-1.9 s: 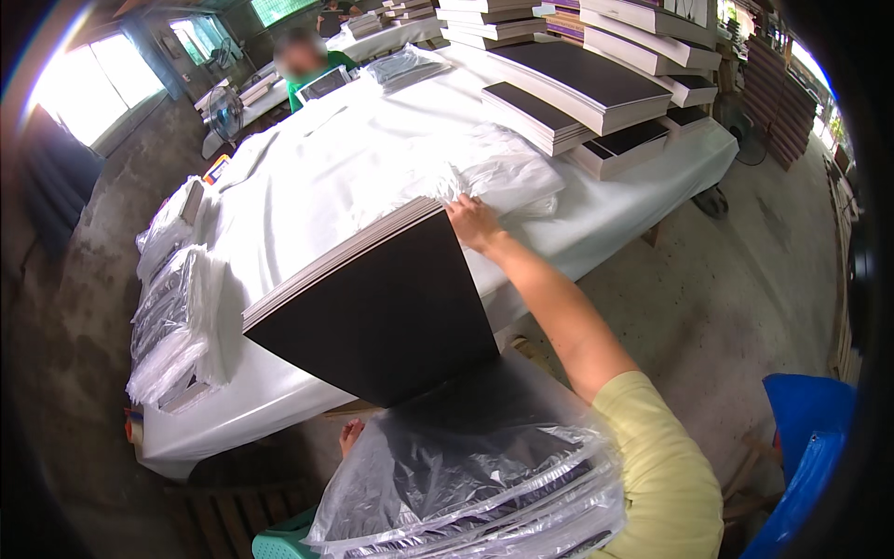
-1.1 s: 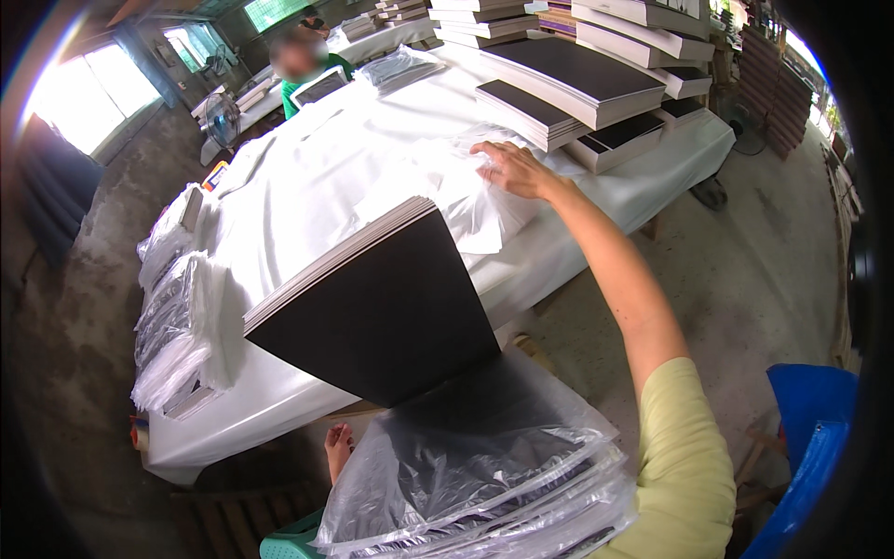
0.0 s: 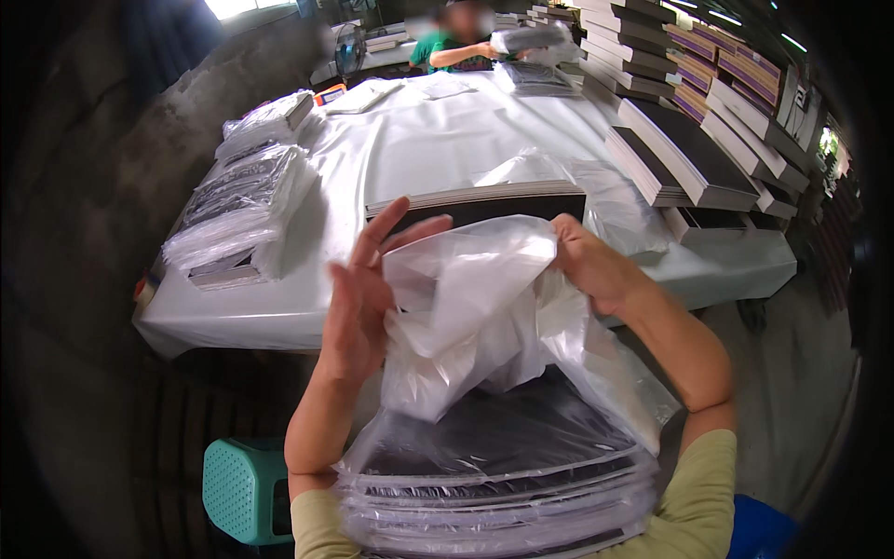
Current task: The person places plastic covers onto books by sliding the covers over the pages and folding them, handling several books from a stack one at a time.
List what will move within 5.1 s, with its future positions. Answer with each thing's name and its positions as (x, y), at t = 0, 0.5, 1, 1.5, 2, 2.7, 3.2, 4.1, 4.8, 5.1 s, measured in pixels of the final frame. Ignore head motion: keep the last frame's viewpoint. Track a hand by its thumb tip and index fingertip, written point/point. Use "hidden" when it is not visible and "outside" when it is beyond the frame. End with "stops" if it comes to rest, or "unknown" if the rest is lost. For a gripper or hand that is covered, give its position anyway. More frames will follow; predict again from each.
bunch of clear plastic covers: (489, 307) (470, 296) (489, 311) (457, 305) (455, 318) (444, 315) (270, 391) (409, 359) (359, 366) (401, 372)
clear plastic cover: hidden hidden hidden hidden hidden (496, 310) (480, 312) (510, 326) (490, 370) (540, 325)
left hand: (332, 261)/(408, 201) (444, 278)/(451, 271) (502, 337)/(486, 276) (487, 295)/(481, 281) (479, 295)/(476, 285) (467, 289)/(461, 277) (248, 356)/(245, 349) (413, 453)/(431, 402) (382, 347)/(393, 331) (364, 339)/(374, 335)
right hand: (515, 259)/(505, 267) (493, 315)/(494, 256) (509, 293)/(516, 250) (506, 292)/(533, 217) (503, 298)/(501, 270) (500, 280)/(497, 248) (561, 278)/(563, 272) (572, 215)/(569, 255) (564, 381)/(529, 347) (657, 238)/(613, 212)

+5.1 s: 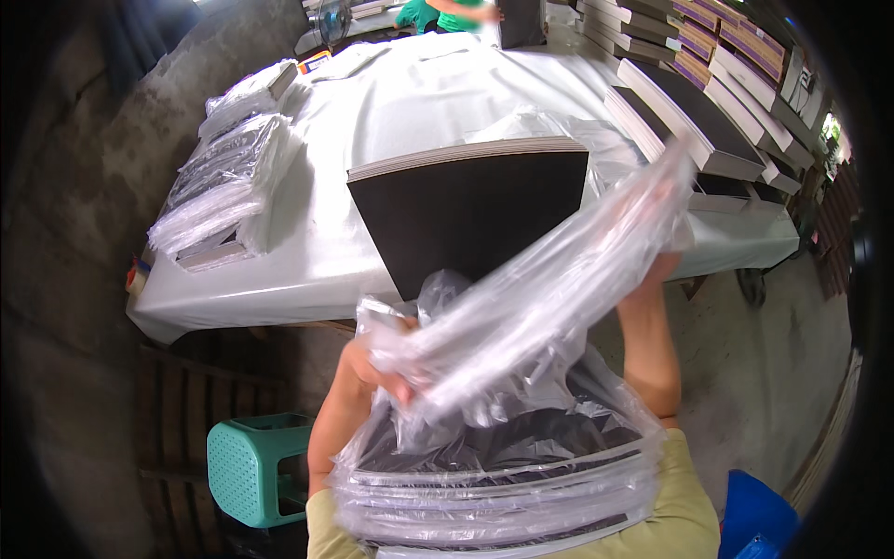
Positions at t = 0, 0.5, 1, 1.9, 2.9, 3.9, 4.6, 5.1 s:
bunch of clear plastic covers: (398, 342) (371, 356) (365, 280) (343, 340) (389, 345) (348, 362) (326, 342) (374, 333)
clear plastic cover: (545, 293) (507, 294) (483, 197) (471, 294) (488, 279) (465, 328) (451, 299) (488, 358)
open book with black and white pages: (489, 333) (489, 333) (491, 330) (476, 331) (488, 334) (453, 346) (461, 345) (484, 335)
left hand: (358, 310)/(369, 304) (381, 381)/(395, 323) (355, 221)/(355, 167) (346, 304)/(337, 277) (406, 347)/(401, 346) (352, 345)/(351, 265) (348, 309)/(304, 248) (396, 351)/(395, 338)
right hand: (671, 204)/(625, 174) (663, 219)/(649, 235) (597, 181)/(606, 173) (620, 245)/(626, 218) (566, 343)/(566, 336) (646, 309)/(613, 272) (624, 252)/(635, 238) (591, 334)/(592, 324)

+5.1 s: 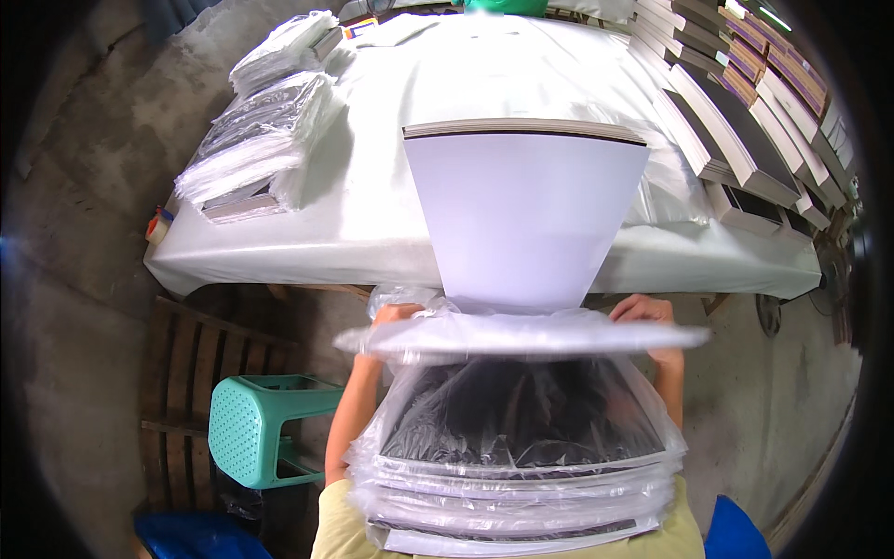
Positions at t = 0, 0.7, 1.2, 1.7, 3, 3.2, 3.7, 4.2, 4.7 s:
bunch of clear plastic covers: (402, 300) (418, 232) (433, 213) (354, 304) (454, 184) (463, 259) (424, 311) (391, 283) (361, 260)
clear plastic cover: (520, 338) (537, 384) stops
clear plastic cover: hidden hidden hidden (543, 246) (526, 286) (560, 283) (612, 300) (559, 283) (520, 271)
left hand: (422, 321)/(423, 308) (363, 183)/(414, 116) (442, 218)/(448, 209) (298, 237)/(327, 217) (506, 212)/(513, 212) (485, 325)/(509, 282) (414, 297)/(435, 272) (432, 314)/(444, 272) (400, 276)/(391, 222)
right hand: (620, 328)/(623, 318) (446, 291)/(444, 220) (528, 240)/(526, 183) (622, 148)/(609, 142) (568, 190)/(555, 219) (647, 151)/(643, 183) (653, 262)/(610, 259) (703, 217)/(651, 259) (650, 288)/(645, 207)

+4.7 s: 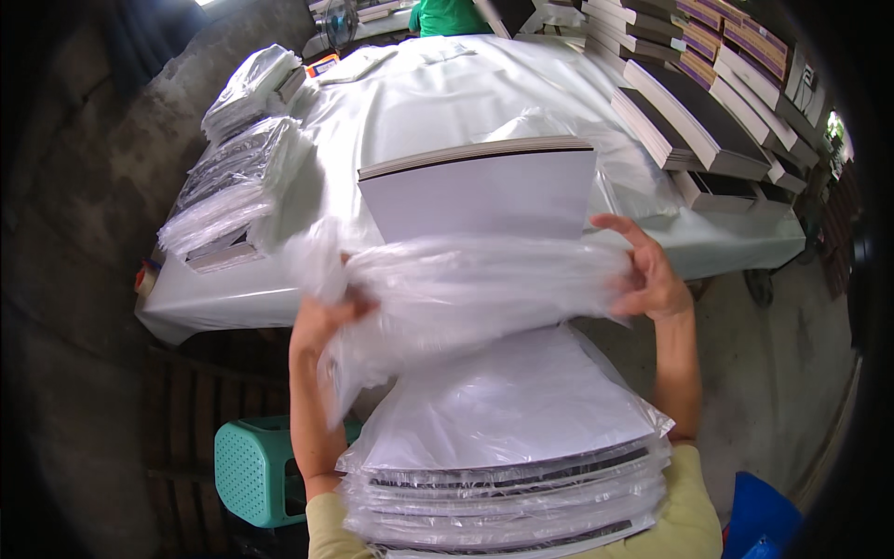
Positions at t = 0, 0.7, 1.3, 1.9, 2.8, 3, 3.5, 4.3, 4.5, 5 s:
bunch of clear plastic covers: (332, 300) (342, 303) (404, 325) (418, 274) (433, 302) (445, 304) (444, 310) (417, 335) (312, 331) (418, 318)
clear plastic cover: (482, 293) (503, 277) (510, 399) (515, 406) stops
clear plastic cover: hidden hidden hidden hidden hidden hidden hidden (483, 266) (493, 272) (511, 274)
left hand: (371, 311)/(357, 261) (365, 295)/(369, 276) (408, 339)/(411, 331) (391, 258)/(436, 237) (452, 260)/(443, 237) (472, 272)/(459, 247) (462, 271)/(433, 261) (373, 268)/(355, 265) (242, 293)/(230, 289) (515, 275)/(501, 235)
right hand: (614, 291)/(600, 212) (644, 254)/(631, 214) (572, 323)/(571, 319) (429, 278)/(435, 231) (479, 250)/(492, 196) (463, 247)/(469, 213) (466, 265)/(457, 193) (511, 212)/(508, 184) (566, 211)/(567, 200) (510, 242)/(523, 251)

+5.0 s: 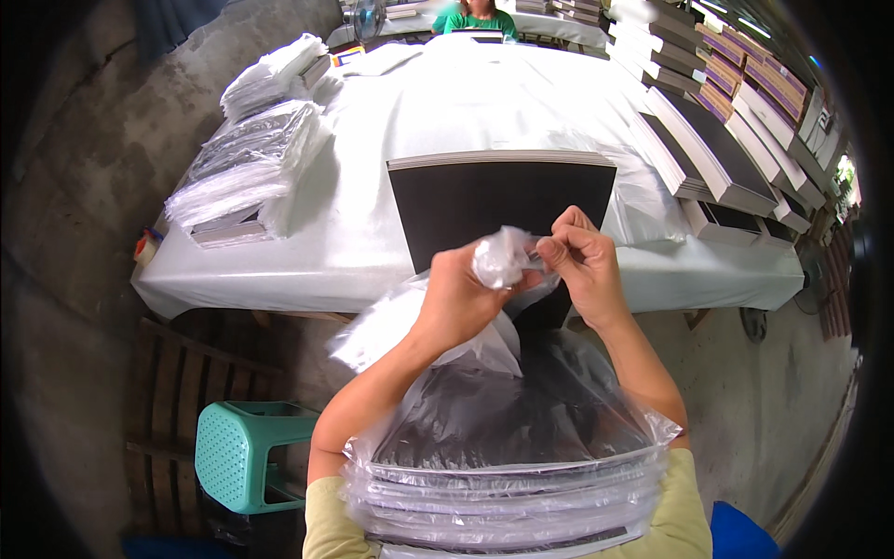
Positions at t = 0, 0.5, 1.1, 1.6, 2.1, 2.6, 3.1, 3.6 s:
bunch of clear plastic covers: (433, 314) (448, 342) (444, 311) (406, 298) (371, 287) (360, 318) (393, 347) (367, 325)
clear plastic cover: (534, 279) (547, 328) (569, 292) (485, 274) (499, 222) (517, 288) (516, 342) (506, 397)
left hand: (533, 281)/(523, 242) (479, 392)/(517, 316) (476, 310)/(488, 259) (383, 265)/(413, 236) (388, 203)/(379, 162) (373, 283)/(374, 266) (431, 325)/(433, 316) (356, 285)/(373, 257)
right hand: (533, 248)/(543, 259) (624, 209)/(612, 215) (579, 256)/(559, 244) (632, 324)/(574, 289) (609, 233)/(609, 205) (638, 254)/(651, 231) (593, 324)/(584, 310) (589, 326)/(585, 314)

